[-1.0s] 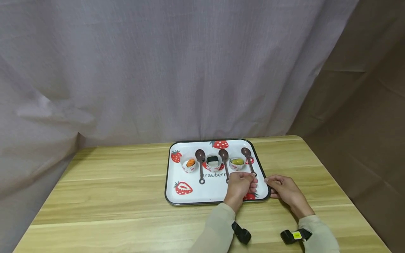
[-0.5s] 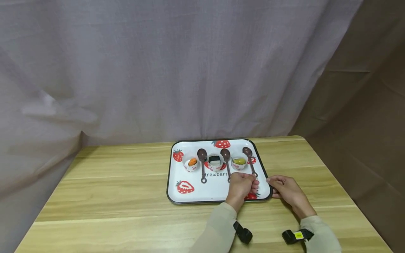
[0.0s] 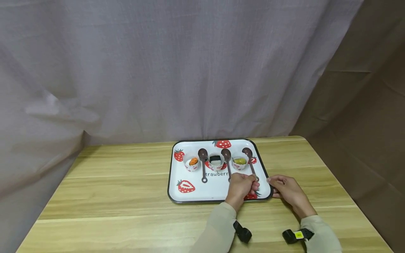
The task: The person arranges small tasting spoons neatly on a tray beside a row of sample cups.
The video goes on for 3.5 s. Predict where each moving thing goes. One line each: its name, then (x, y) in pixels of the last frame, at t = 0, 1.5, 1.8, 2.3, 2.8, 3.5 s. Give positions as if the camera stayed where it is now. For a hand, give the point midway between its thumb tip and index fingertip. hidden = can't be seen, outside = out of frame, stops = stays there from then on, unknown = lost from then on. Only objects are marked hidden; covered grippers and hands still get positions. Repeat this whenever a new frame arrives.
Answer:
left hand: (263, 178) (203, 161) (186, 165) (175, 176) (177, 179) (178, 181)

